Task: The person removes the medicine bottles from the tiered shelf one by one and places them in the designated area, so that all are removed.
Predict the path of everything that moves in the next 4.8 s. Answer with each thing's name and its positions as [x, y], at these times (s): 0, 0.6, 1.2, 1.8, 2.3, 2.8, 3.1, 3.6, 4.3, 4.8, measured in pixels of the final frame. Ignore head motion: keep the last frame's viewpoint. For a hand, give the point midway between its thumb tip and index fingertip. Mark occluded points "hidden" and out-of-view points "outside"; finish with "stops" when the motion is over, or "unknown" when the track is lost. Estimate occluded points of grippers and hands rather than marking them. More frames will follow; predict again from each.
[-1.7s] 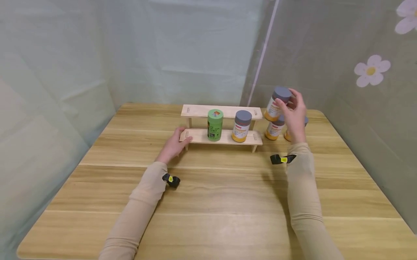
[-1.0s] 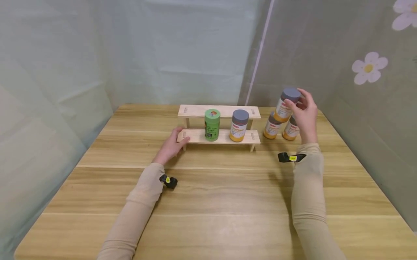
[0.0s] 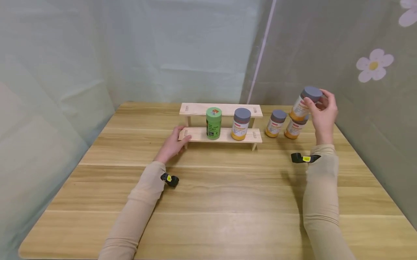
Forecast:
gray-capped orange medicine bottle: [305, 104] [322, 105] [330, 112] [325, 121] [318, 126] stops
right hand: [306, 92] [324, 95] [332, 103] [326, 112] [319, 116] [317, 118] [318, 118] [325, 115] [328, 98] [310, 96]

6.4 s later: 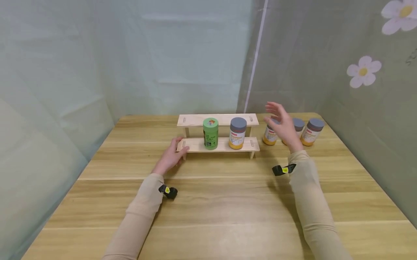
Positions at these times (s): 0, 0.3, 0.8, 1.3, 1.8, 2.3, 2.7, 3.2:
right hand: [260, 109] [254, 111] [248, 113] [238, 118] [231, 123] [231, 123] [231, 124] [236, 120]

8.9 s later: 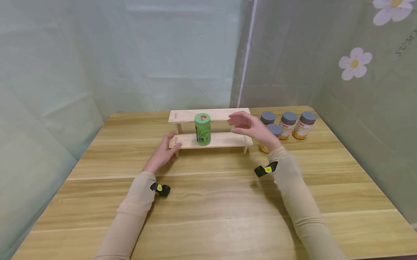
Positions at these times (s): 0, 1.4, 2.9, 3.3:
green medicine bottle: [203, 129] [202, 129] [209, 129] [219, 129]
right hand: [224, 123] [196, 125] [202, 124] [212, 126]

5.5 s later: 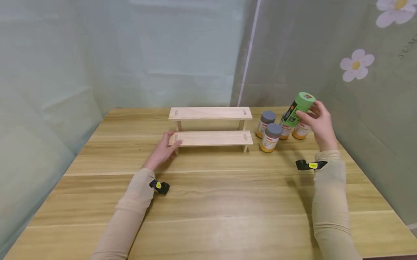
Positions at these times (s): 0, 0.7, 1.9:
green medicine bottle: [298, 110] [297, 125] [289, 139]
right hand: [294, 106] [292, 120] [284, 136]

